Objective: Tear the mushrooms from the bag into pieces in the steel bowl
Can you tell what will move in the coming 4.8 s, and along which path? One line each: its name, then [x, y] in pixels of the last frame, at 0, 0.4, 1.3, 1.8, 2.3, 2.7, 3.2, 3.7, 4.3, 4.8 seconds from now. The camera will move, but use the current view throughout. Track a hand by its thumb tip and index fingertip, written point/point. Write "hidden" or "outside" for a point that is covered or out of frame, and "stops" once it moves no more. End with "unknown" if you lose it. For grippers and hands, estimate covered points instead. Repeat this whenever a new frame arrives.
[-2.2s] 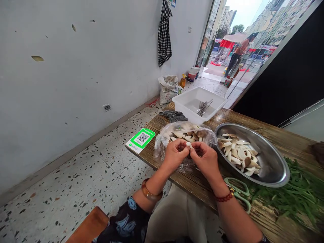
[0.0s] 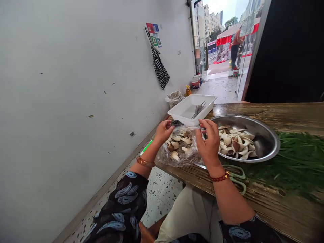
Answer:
clear plastic bag of mushrooms: [181, 144] [176, 146] [171, 141] [176, 146] [174, 146] [177, 142] [176, 140] [176, 137] stops
left hand: [176, 128]/[174, 123] [164, 134]/[163, 132] [153, 124]/[154, 125] [157, 133]/[156, 124] [169, 171]/[171, 165] [173, 166]/[174, 160] [171, 160]/[171, 162] [169, 158]/[170, 158] [180, 144]/[181, 143] [180, 150]/[180, 151]
right hand: [200, 129]/[199, 120] [188, 136]/[188, 123] [178, 118]/[179, 121] [182, 128]/[182, 116] [182, 171]/[180, 168] [186, 164]/[184, 159] [187, 148]/[182, 144] [186, 149]/[183, 148] [184, 146]/[179, 141] [183, 148]/[181, 148]

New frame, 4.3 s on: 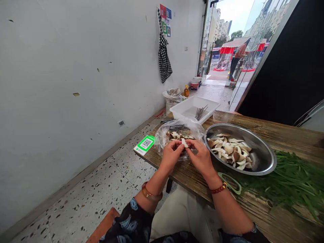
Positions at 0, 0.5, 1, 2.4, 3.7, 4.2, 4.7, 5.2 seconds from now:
brown-capped mushroom piece: [184, 143] [184, 148] [185, 150] [185, 147] [173, 141] [193, 128] hidden hidden
left hand: [185, 145]/[186, 144] [184, 151]/[184, 152] [185, 154]/[185, 156] [186, 154]/[184, 153] [178, 144]/[176, 147] [197, 131]/[196, 131] [198, 132]/[200, 131] [170, 150]/[177, 148]
right hand: [188, 148]/[184, 142] [187, 150]/[185, 149] [188, 153]/[187, 155] [188, 148]/[186, 148] [190, 148]/[186, 143] [186, 148]/[186, 140] [189, 145]/[186, 141] [189, 146]/[185, 143]

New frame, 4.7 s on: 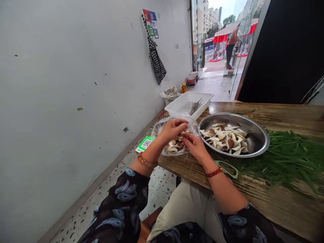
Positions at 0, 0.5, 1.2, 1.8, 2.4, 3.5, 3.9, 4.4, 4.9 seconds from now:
brown-capped mushroom piece: hidden [171, 141] [175, 139] [178, 139] [180, 141] [204, 119] hidden hidden hidden
left hand: [187, 125]/[190, 124] [168, 147]/[175, 144] [175, 137]/[174, 135] [180, 143]/[178, 139] [181, 144]/[180, 140] [208, 122]/[208, 118] [186, 127]/[188, 125] [174, 147]/[175, 148] [174, 143]/[176, 142]

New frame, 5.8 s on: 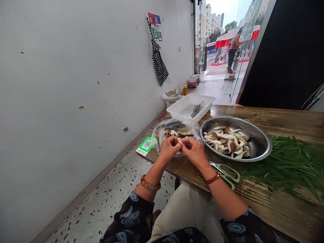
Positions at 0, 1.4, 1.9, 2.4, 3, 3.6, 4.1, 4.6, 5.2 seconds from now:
white mushroom piece: [180, 142] [180, 145] [178, 144] [180, 139] [182, 140] [183, 142] [179, 141] [178, 141] [170, 140]
left hand: [180, 145]/[180, 144] [181, 149]/[181, 147] [182, 146]/[181, 147] [180, 141]/[181, 142] [184, 141]/[182, 144] [183, 144]/[183, 148] [179, 140]/[178, 142] [181, 144]/[180, 145] [173, 142]/[173, 142]
right hand: [182, 145]/[180, 144] [182, 146]/[181, 145] [182, 147]/[179, 145] [182, 143]/[179, 141] [184, 143]/[183, 142] [184, 143]/[183, 144] [181, 144]/[180, 140] [180, 143]/[183, 139] [184, 139]/[186, 137]

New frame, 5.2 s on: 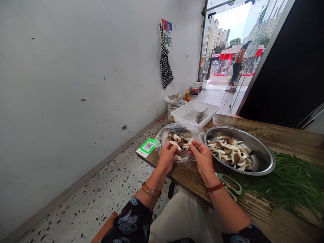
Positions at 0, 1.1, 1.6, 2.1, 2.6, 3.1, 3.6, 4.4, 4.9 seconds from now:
green-handled scissors: [229, 184] [229, 184] [229, 184] [229, 184] [229, 184] [229, 184] [220, 178] [232, 181] [232, 181]
white mushroom piece: [175, 144] [226, 129] [221, 143] hidden hidden hidden hidden hidden hidden
white mushroom piece: hidden hidden hidden hidden [176, 158] [178, 156] [174, 153] [178, 143] [180, 137]
left hand: [179, 146]/[178, 146] [223, 133]/[224, 131] [216, 145]/[219, 146] [202, 138]/[205, 137] [170, 158]/[173, 153] [175, 159]/[176, 156] [171, 155]/[173, 155] [169, 149]/[172, 148] [176, 137]/[177, 135]

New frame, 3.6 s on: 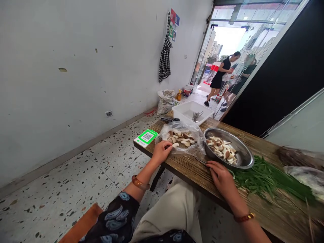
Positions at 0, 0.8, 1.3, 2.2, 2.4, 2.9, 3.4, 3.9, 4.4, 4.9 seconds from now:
green-handled scissors: [215, 169] [225, 172] [225, 172] [225, 172] [225, 172] [225, 172] [225, 172] [225, 172] [225, 172] [220, 170]
white mushroom piece: [175, 145] [179, 136] [182, 131] [186, 136] [187, 138] [186, 137] [186, 138] [185, 136] [182, 134] [179, 135]
left hand: [172, 147]/[173, 147] [172, 141]/[173, 140] [177, 131]/[177, 129] [188, 140]/[186, 136] [188, 141]/[187, 136] [187, 141]/[187, 138] [186, 140]/[186, 138] [186, 138]/[184, 137] [183, 136]/[182, 136] [181, 137]/[181, 135]
right hand: [211, 169]/[204, 164] [182, 144]/[178, 144] [185, 140]/[182, 136] [188, 136]/[186, 134] [189, 136]/[186, 135] [191, 137]/[188, 135] [187, 141]/[185, 137] [187, 140]/[184, 137] [186, 140]/[184, 136] [222, 173]/[216, 166]

